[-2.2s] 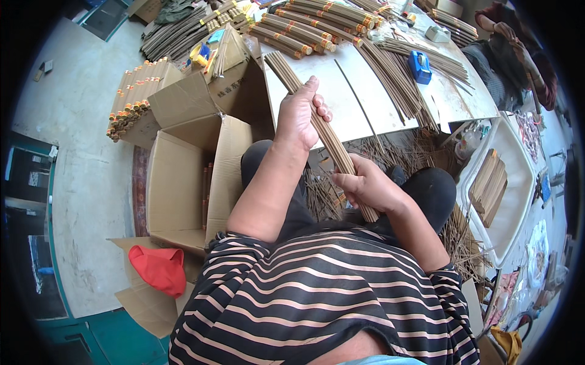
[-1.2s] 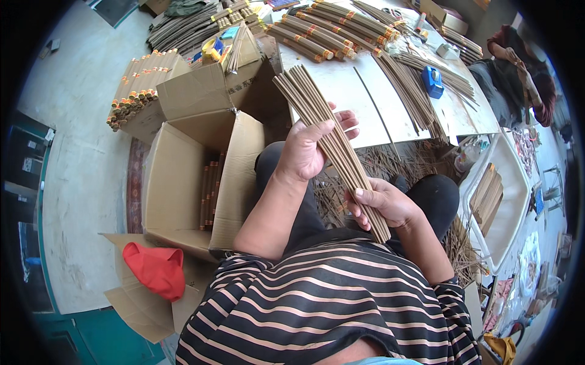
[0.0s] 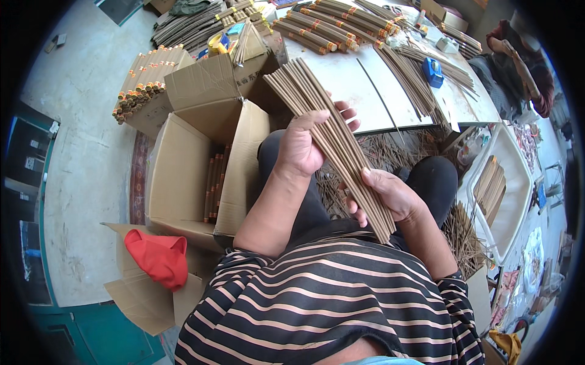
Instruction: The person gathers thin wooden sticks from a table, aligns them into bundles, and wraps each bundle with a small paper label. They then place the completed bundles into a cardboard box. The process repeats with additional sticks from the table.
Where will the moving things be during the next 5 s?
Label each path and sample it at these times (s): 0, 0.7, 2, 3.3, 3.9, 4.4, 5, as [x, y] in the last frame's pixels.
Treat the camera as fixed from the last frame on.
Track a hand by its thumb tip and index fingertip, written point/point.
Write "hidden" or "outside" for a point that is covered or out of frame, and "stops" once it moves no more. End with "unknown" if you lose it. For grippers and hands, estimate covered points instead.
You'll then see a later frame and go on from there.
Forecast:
bundle of thin wooden sticks: [335, 146] [340, 120] [340, 114] stops
left hand: [324, 116]/[333, 95] [340, 86]/[340, 95] [338, 80]/[336, 92] stops
right hand: [362, 173]/[346, 185] [344, 165]/[351, 163] [343, 151]/[348, 153] stops

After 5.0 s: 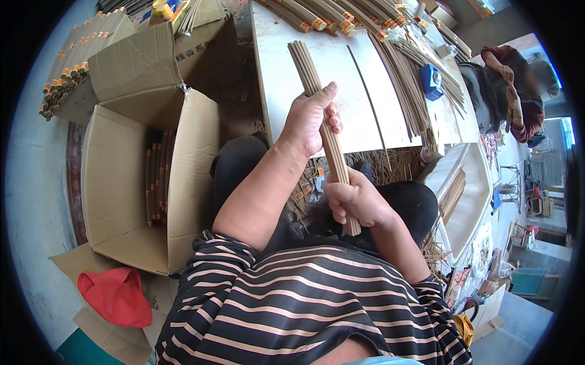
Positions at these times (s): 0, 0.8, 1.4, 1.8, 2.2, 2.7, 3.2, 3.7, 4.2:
bundle of thin wooden sticks: [328, 135] [324, 139] [380, 71] [388, 81] [373, 77] [357, 65] [353, 63] [374, 67] [366, 74]
left hand: [332, 82]/[329, 97] [324, 79]/[317, 95] [446, 74]/[422, 72] [429, 90]/[413, 86] [419, 81]/[405, 84] [401, 67]/[383, 71] [394, 72]/[382, 72] [429, 98]/[407, 94] [413, 105]/[396, 109]
right hand: [326, 188]/[332, 188] [327, 195]/[336, 203] [342, 136]/[345, 128] [347, 101]/[346, 93] [336, 102]/[335, 88] [327, 98]/[328, 85] [323, 100]/[327, 85] [334, 153]/[342, 155] [330, 124]/[334, 110]

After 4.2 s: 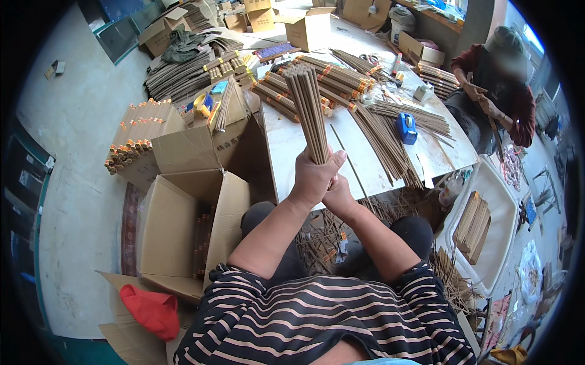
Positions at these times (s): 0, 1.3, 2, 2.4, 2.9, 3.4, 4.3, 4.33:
bundle of thin wooden sticks: [316, 146] [377, 209] [385, 191] [346, 149] [344, 138] [386, 176] [345, 182] [346, 183]
left hand: [343, 154]/[331, 161] [375, 240]/[373, 234] [370, 221]/[371, 205] [358, 172]/[354, 164] [348, 169]/[342, 156] [372, 212]/[371, 202] [353, 205]/[345, 203] [354, 206]/[345, 203]
right hand: [308, 185]/[312, 175] [379, 193]/[376, 197] [369, 182]/[376, 187] [316, 144]/[328, 152] [318, 130]/[327, 140] [380, 152]/[386, 166] [431, 198]/[433, 184] [429, 197]/[431, 184]

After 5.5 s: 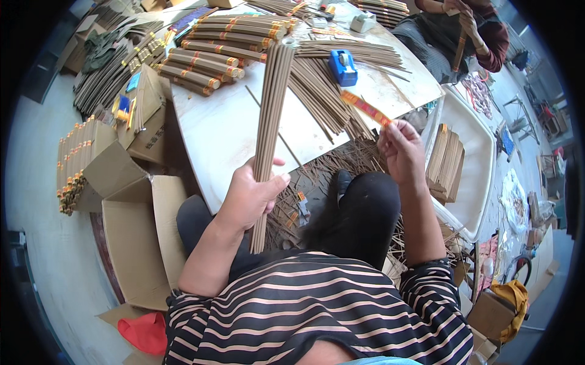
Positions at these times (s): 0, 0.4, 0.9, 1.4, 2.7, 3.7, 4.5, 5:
bundle of thin wooden sticks: [266, 148] [248, 158] [253, 169] [264, 207] [290, 227] [290, 228] [284, 218] [292, 223]
red and yellow paper label: [367, 109] [312, 168] [288, 200] [287, 215] [288, 234] [284, 237] [282, 227] [289, 230]
left hand: [288, 178]/[281, 167] [277, 187]/[274, 156] [277, 203]/[270, 190] [278, 235]/[271, 224] [278, 244]/[296, 243] [273, 234]/[292, 251] [270, 232]/[285, 233] [281, 238]/[278, 211]
right hand: [392, 124]/[389, 126] [353, 179]/[352, 180] [326, 205]/[328, 183] [294, 222]/[295, 224] [288, 240]/[299, 243] [287, 241]/[298, 246] [283, 236]/[294, 234] [290, 239]/[285, 236]

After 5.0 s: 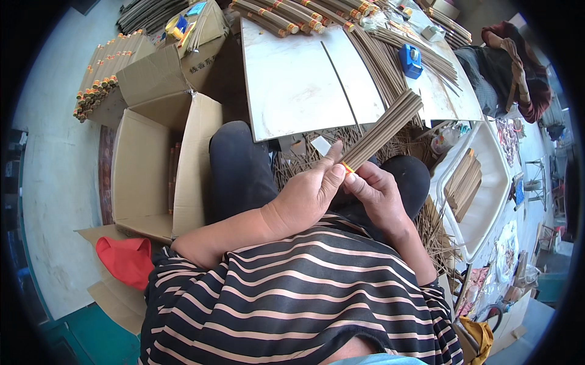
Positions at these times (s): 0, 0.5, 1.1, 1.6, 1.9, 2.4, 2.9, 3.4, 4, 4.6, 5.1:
bundle of thin wooden sticks: [351, 162] [359, 174] [363, 176] [353, 159] [353, 158] [351, 158] [345, 144] [342, 139] [341, 138] stops
red and yellow paper label: [346, 168] [352, 182] [356, 183] [343, 167] [341, 166] [340, 169] [337, 157] [341, 159] [336, 145] [330, 150] [329, 148]
left hand: [342, 169]/[335, 151] [347, 170]/[340, 158] [349, 166]/[357, 195] [338, 156]/[343, 185] [339, 166]/[339, 186] [341, 181]/[342, 155] [329, 173]/[330, 134] [325, 164]/[330, 130] [332, 167]/[330, 129] [327, 169]/[336, 136] [325, 147]/[338, 150]
right hand: [347, 175]/[337, 175] [354, 192]/[343, 180] [359, 200]/[335, 152] [348, 161]/[349, 157] [346, 159]/[349, 157] [346, 155]/[349, 155] [341, 141]/[338, 154] [337, 143]/[337, 142] [336, 149]/[340, 135] [337, 153]/[337, 133] [338, 154]/[341, 140]

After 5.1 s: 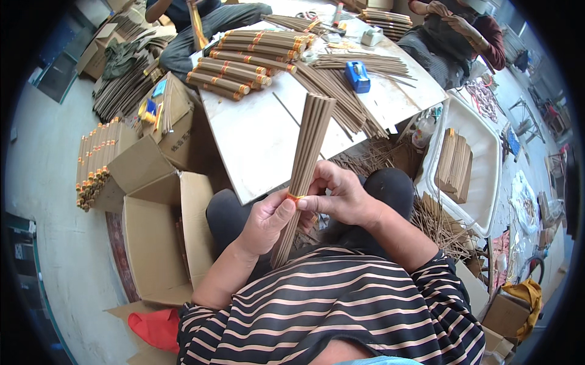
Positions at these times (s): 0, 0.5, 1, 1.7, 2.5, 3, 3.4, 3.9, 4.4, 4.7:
bundle of thin wooden sticks: [299, 184] [301, 150] [294, 141] [291, 147] [296, 142] [283, 137] [279, 145] [276, 160] [281, 161] [282, 161]
red and yellow paper label: [294, 198] [298, 166] [291, 155] [289, 159] [294, 155] [283, 143] [279, 148] [277, 163] [281, 165] [282, 165]
left hand: [290, 199]/[307, 195] [291, 164]/[304, 167] [286, 152]/[299, 156] [283, 156]/[296, 162] [287, 153]/[301, 158] [276, 143]/[289, 146] [278, 149]/[289, 151] [289, 166]/[292, 165] [293, 170]/[296, 168] [294, 170]/[296, 169]
right hand: [302, 201]/[303, 188] [342, 132]/[342, 133] [362, 78]/[368, 81] [367, 79]/[368, 81] [369, 86]/[371, 90] [374, 87]/[375, 89] [315, 138]/[318, 140] [288, 169]/[293, 166] [289, 168]/[297, 160] [291, 168]/[306, 158]

